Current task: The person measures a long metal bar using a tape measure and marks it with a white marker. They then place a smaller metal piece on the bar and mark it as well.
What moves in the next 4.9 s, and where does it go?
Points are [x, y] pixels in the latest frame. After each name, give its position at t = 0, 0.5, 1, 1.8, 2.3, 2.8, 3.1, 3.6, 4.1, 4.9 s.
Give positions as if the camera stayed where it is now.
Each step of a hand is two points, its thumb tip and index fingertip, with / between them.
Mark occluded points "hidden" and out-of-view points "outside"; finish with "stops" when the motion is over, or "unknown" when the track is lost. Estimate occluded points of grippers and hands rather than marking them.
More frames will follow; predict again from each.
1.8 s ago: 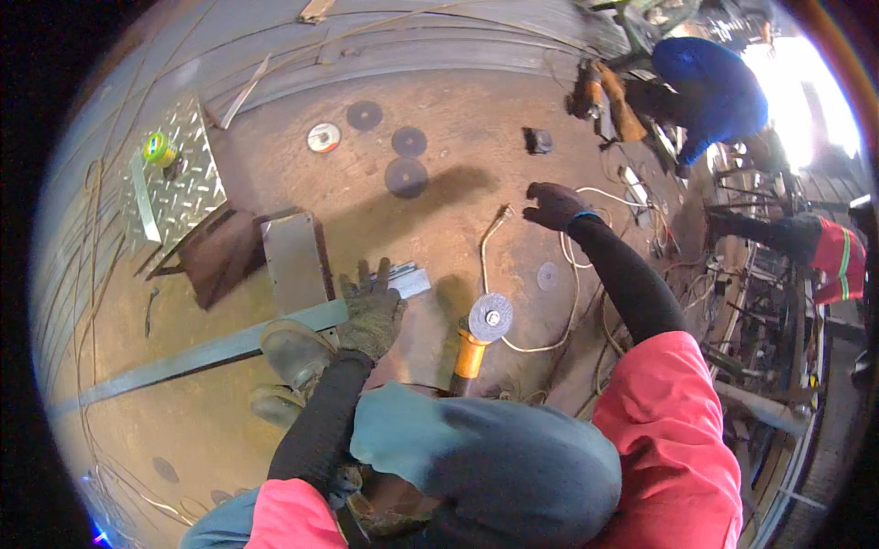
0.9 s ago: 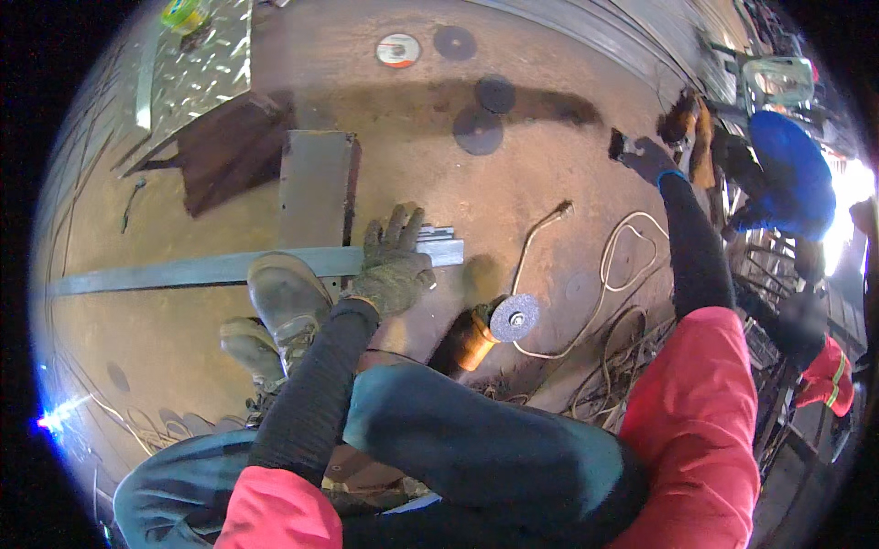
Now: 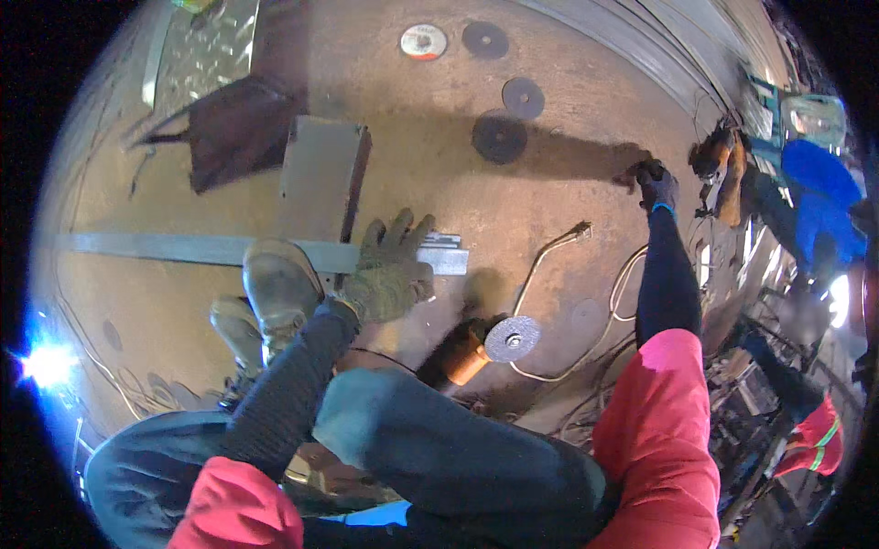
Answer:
tape measure with green blade: [643, 173] [613, 186] [432, 166] [309, 180] stops
stack of short metal pieces: [444, 240] [444, 240] [444, 240] [425, 233] [416, 229] [427, 232] [435, 250] [433, 256] [446, 227] [441, 213]
small white chalk marker: [430, 298] [438, 296] hidden hidden [305, 255] [308, 251] stops
left hand: [422, 290]/[415, 284] [433, 278]/[429, 264] [445, 282]/[441, 270] [313, 291]/[316, 262] [308, 289]/[307, 272] [309, 288]/[310, 269] [306, 286]/[307, 267] [306, 289]/[306, 268] [312, 287]/[311, 266] [310, 283]/[308, 267]
right hand: [641, 173]/[646, 166] [609, 185]/[608, 185] [426, 190]/[451, 160] [445, 275]/[434, 215] [434, 262]/[442, 217] [431, 262]/[453, 227] [421, 268]/[445, 230] [427, 269]/[448, 250] [437, 255]/[463, 247] [430, 230]/[455, 215]

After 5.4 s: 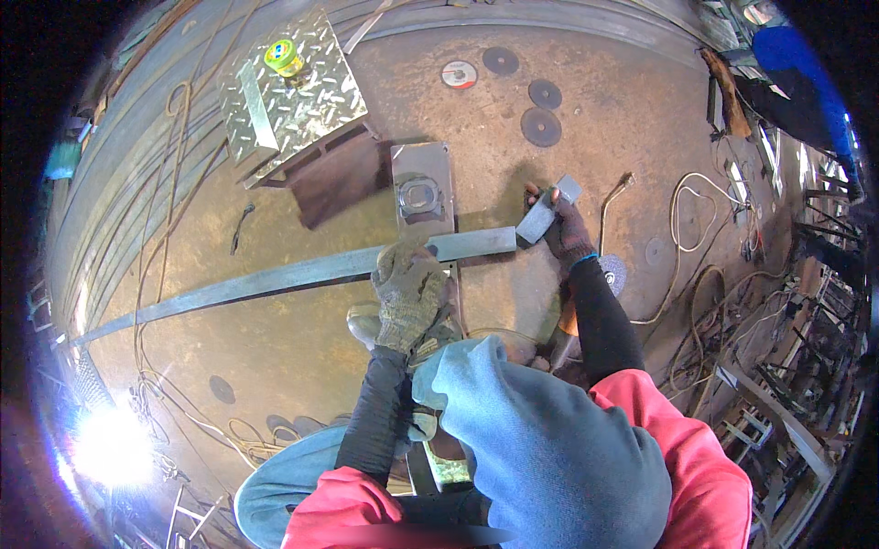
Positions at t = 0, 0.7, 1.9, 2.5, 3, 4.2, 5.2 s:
stack of short metal pieces: [547, 210] [576, 186] [539, 170] [503, 159] [488, 169] [503, 159] [512, 160]
right hand: [554, 191]/[544, 189] [561, 178]/[590, 164] [516, 166]/[571, 143] [528, 186]/[564, 124] [499, 180]/[485, 145] [505, 171]/[512, 145] [545, 205]/[566, 180]

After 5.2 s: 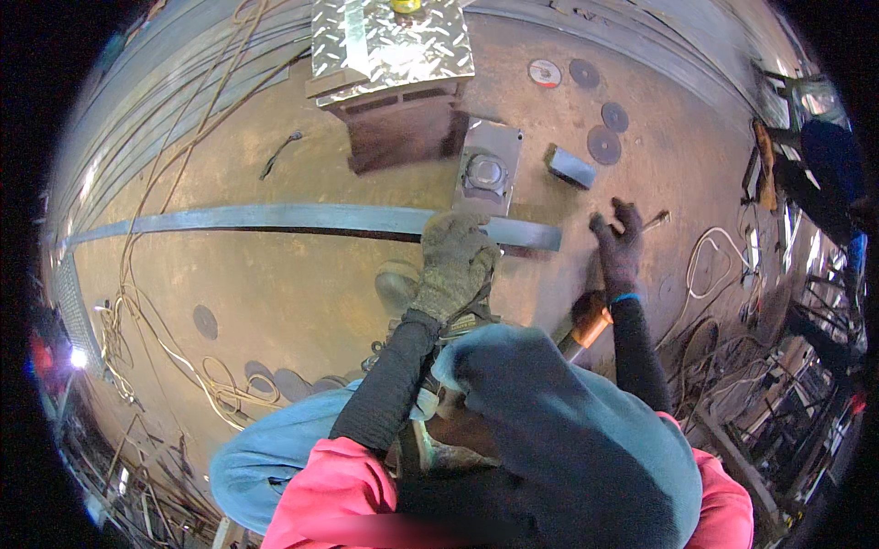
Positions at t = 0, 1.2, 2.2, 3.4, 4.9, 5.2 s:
tape measure with green blade: [483, 172] [503, 230] [328, 218] [360, 219] stops
small white chalk marker: hidden [537, 230] [556, 239] [585, 222] hidden hidden
left hand: [491, 255]/[487, 246] [495, 244]/[512, 212] [306, 232]/[324, 215] [337, 230]/[356, 215] stops
right hand: [592, 218]/[615, 200] [540, 236]/[530, 233] [555, 244]/[561, 240] [587, 226]/[585, 222] [527, 222]/[521, 210] [522, 226]/[515, 215]

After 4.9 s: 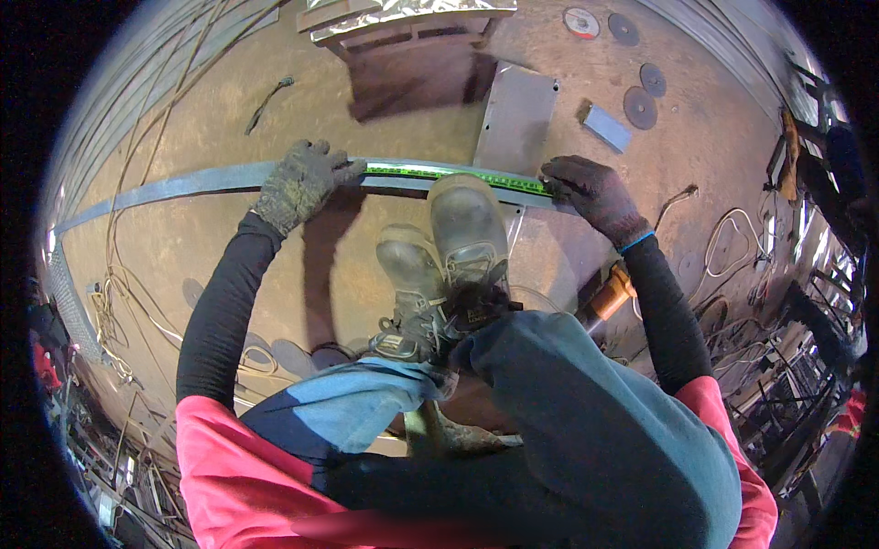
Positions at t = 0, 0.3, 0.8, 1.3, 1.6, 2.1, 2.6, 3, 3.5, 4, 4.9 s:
right hand: [558, 184]/[551, 169] [551, 187]/[543, 174] [556, 195]/[543, 178] [554, 194]/[543, 178] [557, 180]/[549, 163] [621, 168]/[607, 149] [532, 125]/[522, 118] [503, 164]/[500, 160] [496, 169]/[490, 165] [496, 173]/[485, 165] [495, 172]/[481, 163]

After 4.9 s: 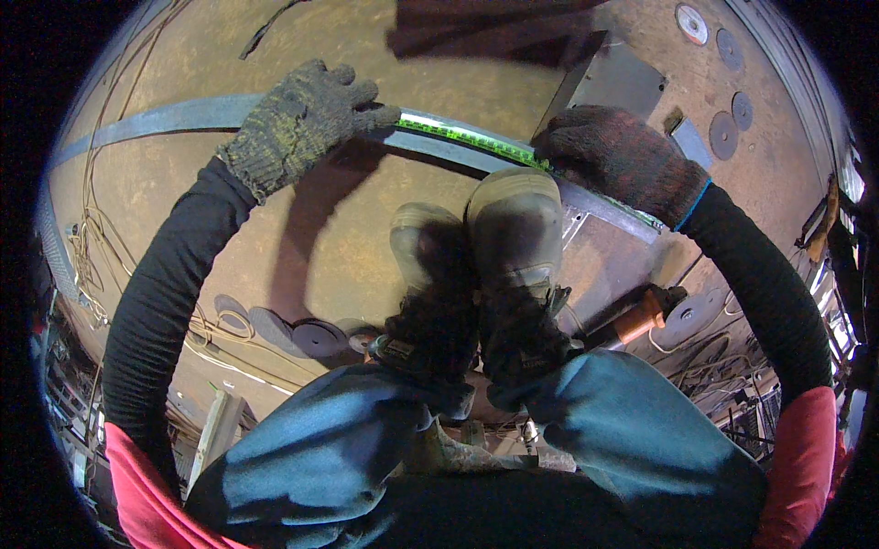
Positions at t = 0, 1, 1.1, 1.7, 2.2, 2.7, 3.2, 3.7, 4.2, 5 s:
small white chalk marker: hidden [561, 147] [564, 135] hidden hidden hidden [578, 141] [556, 161] [551, 159] [545, 153]
right hand: [566, 164]/[549, 147] [574, 143]/[568, 136] [575, 133]/[566, 126] [588, 177]/[555, 155] [595, 172]/[573, 158] [594, 174]/[561, 159] [595, 154]/[568, 138] [576, 161]/[561, 152] [570, 165]/[557, 153] [569, 165]/[558, 150]

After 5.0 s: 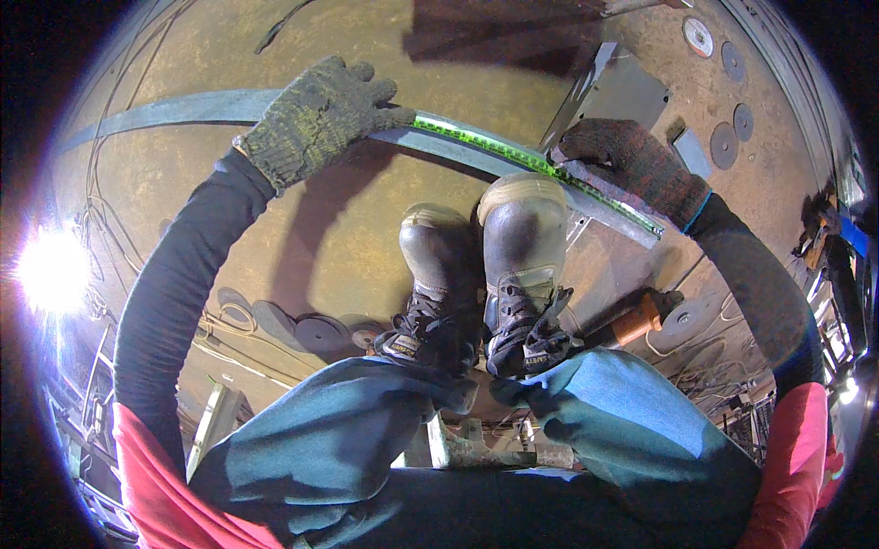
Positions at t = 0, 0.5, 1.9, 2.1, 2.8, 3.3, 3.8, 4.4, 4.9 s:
tape measure with green blade: [413, 121] [413, 120] [413, 120] [413, 119] [418, 118] [380, 109] stops
small white chalk marker: [552, 159] [552, 160] [594, 96] [625, 119] [547, 116] [502, 105] [486, 128] stops
left hand: [360, 127]/[403, 113] [364, 125]/[400, 114] [362, 123]/[400, 116] [364, 121]/[404, 114] [378, 126]/[406, 116] [342, 123]/[366, 106] [342, 124]/[365, 105] [341, 132]/[366, 108] [341, 129]/[373, 102]
right hand: [575, 172]/[564, 156] [573, 172]/[562, 157] [607, 90]/[596, 75] [636, 121]/[628, 119] [554, 120]/[542, 111] [518, 101]/[512, 94] [500, 126]/[494, 117] stops

